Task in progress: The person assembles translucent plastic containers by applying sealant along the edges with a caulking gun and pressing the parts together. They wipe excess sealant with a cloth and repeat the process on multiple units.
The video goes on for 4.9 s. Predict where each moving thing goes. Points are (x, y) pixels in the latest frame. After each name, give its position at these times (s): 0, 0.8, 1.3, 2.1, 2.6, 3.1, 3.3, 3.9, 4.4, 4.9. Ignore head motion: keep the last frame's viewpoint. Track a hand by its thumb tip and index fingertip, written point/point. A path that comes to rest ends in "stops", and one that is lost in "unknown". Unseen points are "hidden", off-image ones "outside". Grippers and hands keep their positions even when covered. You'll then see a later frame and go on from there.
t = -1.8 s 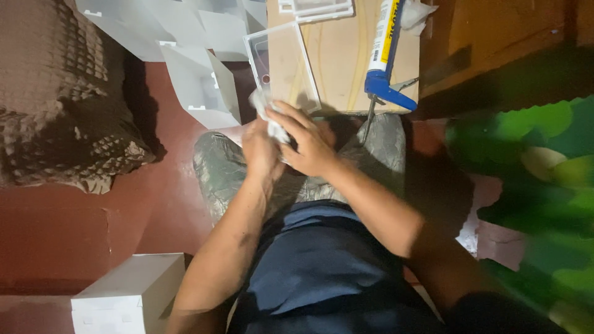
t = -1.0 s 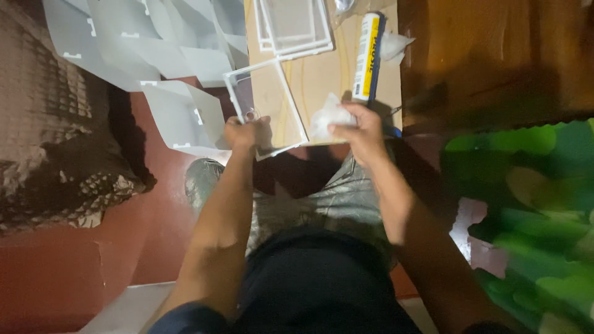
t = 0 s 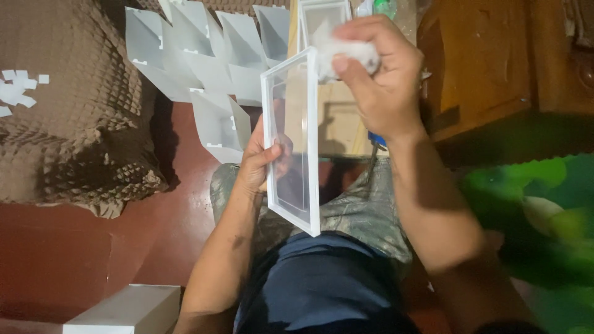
clear plastic panel with white frame: (291, 139) (282, 117) (266, 97) (257, 97) (261, 102) (262, 102) (263, 102) (270, 101) (279, 114) (296, 145)
crumpled white wiping cloth: (343, 56) (323, 100) (315, 136) (347, 137) (356, 128) (342, 136) (325, 175) (320, 185) (322, 176) (354, 67)
left hand: (279, 147)/(276, 101) (273, 130)/(255, 84) (259, 108)/(239, 72) (246, 106)/(234, 67) (248, 112)/(240, 74) (251, 114)/(244, 75) (252, 113)/(244, 74) (258, 113)/(249, 74) (274, 127)/(262, 75) (286, 151)/(286, 88)
right hand: (337, 53)/(338, 32) (323, 98)/(317, 89) (313, 133)/(310, 128) (369, 134)/(362, 130) (358, 125)/(353, 126) (337, 141)/(343, 119) (324, 165)/(321, 158) (329, 174)/(331, 164) (308, 171)/(316, 162) (334, 57)/(344, 59)

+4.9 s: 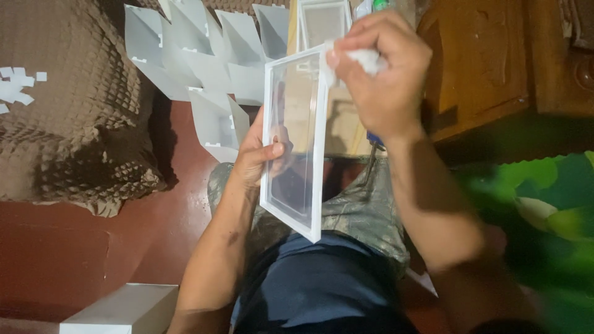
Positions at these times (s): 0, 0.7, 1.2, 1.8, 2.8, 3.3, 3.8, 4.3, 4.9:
clear plastic panel with white frame: (293, 141) (268, 94) (265, 115) (319, 114) (319, 114) (322, 114) (315, 117) stops
crumpled white wiping cloth: (354, 61) (329, 119) (341, 167) (377, 151) (407, 101) (415, 103) stops
blue caulking gun with white and yellow sealant tube: (374, 137) (374, 137) (374, 137) (374, 137) (374, 137) (387, 80) (397, 72) (324, 88) (267, 114)
left hand: (284, 147)/(283, 84) (265, 104)/(243, 68) (246, 125)/(251, 125) (325, 146)/(340, 157) (287, 149)/(298, 148) (289, 155)/(298, 135) (338, 173)/(339, 140) (314, 159)/(302, 127) (216, 169)/(238, 164)
right hand: (333, 52)/(342, 55) (308, 119)/(316, 118) (336, 165)/(341, 162) (372, 156)/(378, 145) (385, 121)/(402, 105) (367, 129)/(410, 104) (370, 135)/(418, 109) (349, 124)/(347, 102) (327, 84)/(342, 47)

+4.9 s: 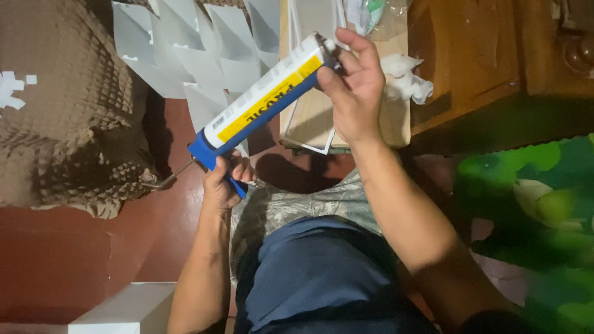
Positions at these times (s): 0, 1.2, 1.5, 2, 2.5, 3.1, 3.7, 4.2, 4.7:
clear plastic panel with white frame: (313, 109) (313, 109) (313, 109) (318, 111) (309, 118) (304, 129) stops
blue caulking gun with white and yellow sealant tube: (260, 100) (272, 90) (295, 82) (382, 110) (376, 103) stops
left hand: (216, 161)/(237, 156) (226, 148)/(238, 163) (253, 144)/(264, 150) (318, 151)/(321, 116) (314, 147)/(318, 124) (313, 143)/(311, 114) stops
right hand: (321, 70)/(336, 33) (329, 65)/(343, 34) (350, 56)/(403, 24) (377, 87)/(423, 56) (375, 88)/(403, 57) (335, 107)/(332, 98) (333, 106)/(330, 96) (335, 109)/(329, 97) (335, 110)/(328, 91)

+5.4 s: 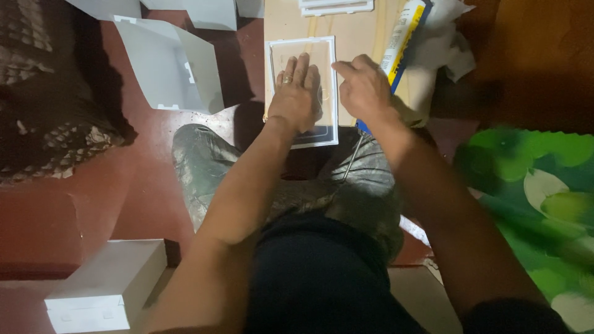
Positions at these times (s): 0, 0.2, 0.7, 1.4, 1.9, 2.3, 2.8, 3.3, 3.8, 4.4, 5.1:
clear plastic panel with white frame: (302, 93) (301, 92) (300, 93) (301, 92) (298, 93) (300, 96) (304, 93) (321, 102) stops
blue caulking gun with white and yellow sealant tube: (397, 56) (397, 56) (397, 56) (397, 56) (397, 56) (397, 56) (397, 56) (409, 62) (368, 40) (290, 66) (313, 53)
left hand: (311, 103)/(310, 63) (311, 101)/(309, 63) (310, 101)/(309, 64) (311, 103)/(309, 64) (308, 108)/(308, 64) (309, 105)/(308, 65) (313, 96)/(311, 61) (325, 136)/(330, 103) (332, 139)/(319, 122) (232, 145)/(237, 157) (248, 147)/(253, 152)
right hand: (347, 82)/(335, 63) (346, 92)/(335, 79) (346, 78)/(336, 57) (342, 79)/(337, 56) (337, 93)/(335, 76) (342, 86)/(334, 56) (335, 126)/(336, 108) (374, 109)/(440, 71) (446, 49)/(522, 12) (412, 35)/outside (453, 12)/outside

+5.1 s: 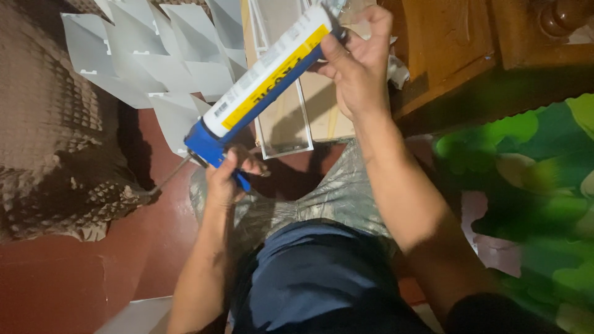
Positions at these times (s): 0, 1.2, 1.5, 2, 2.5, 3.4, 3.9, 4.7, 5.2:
clear plastic panel with white frame: (281, 113) (272, 121) stops
blue caulking gun with white and yellow sealant tube: (265, 78) (350, 98) stops
left hand: (235, 153)/(241, 161) (296, 151)/(279, 115) (296, 152)/(281, 116) (291, 141)/(282, 114) (289, 138)/(281, 114) (294, 159)/(281, 113) (297, 165)/(281, 115) (296, 163)/(280, 114) (294, 152)/(279, 112)
right hand: (328, 37)/(357, 9) (307, 112)/(300, 100) (303, 113)/(296, 100) (303, 112)/(298, 98) (311, 115)/(302, 103) (314, 134)/(302, 122) (312, 124)/(303, 111) (312, 127)/(304, 112) (313, 136)/(307, 121)

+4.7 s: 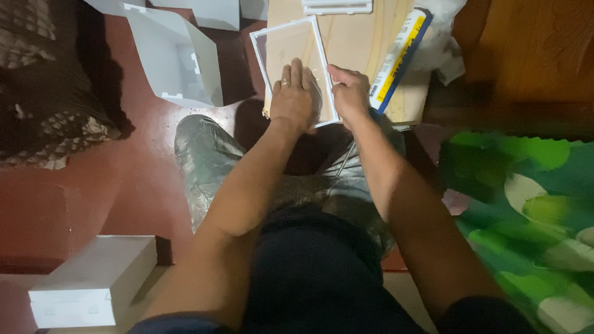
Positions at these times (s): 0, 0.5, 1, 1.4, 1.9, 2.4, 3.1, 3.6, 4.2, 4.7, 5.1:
left hand: (311, 131)/(303, 67) (310, 117)/(302, 63) (307, 109)/(301, 62) (308, 127)/(301, 63) (311, 132)/(304, 64) (315, 118)/(302, 71) (307, 118)/(304, 81) (305, 117)/(305, 80) (303, 115)/(305, 80) (307, 122)/(310, 76) (337, 127)/(337, 94)
right hand: (336, 89)/(330, 68) (334, 99)/(330, 80) (332, 110)/(333, 89) (340, 101)/(339, 72) (343, 123)/(339, 101) (381, 116)/(368, 98) (337, 112)/(334, 94) (335, 115)/(337, 90) (338, 127)/(346, 93) (394, 91)/(413, 71) (406, 56)/(409, 58)

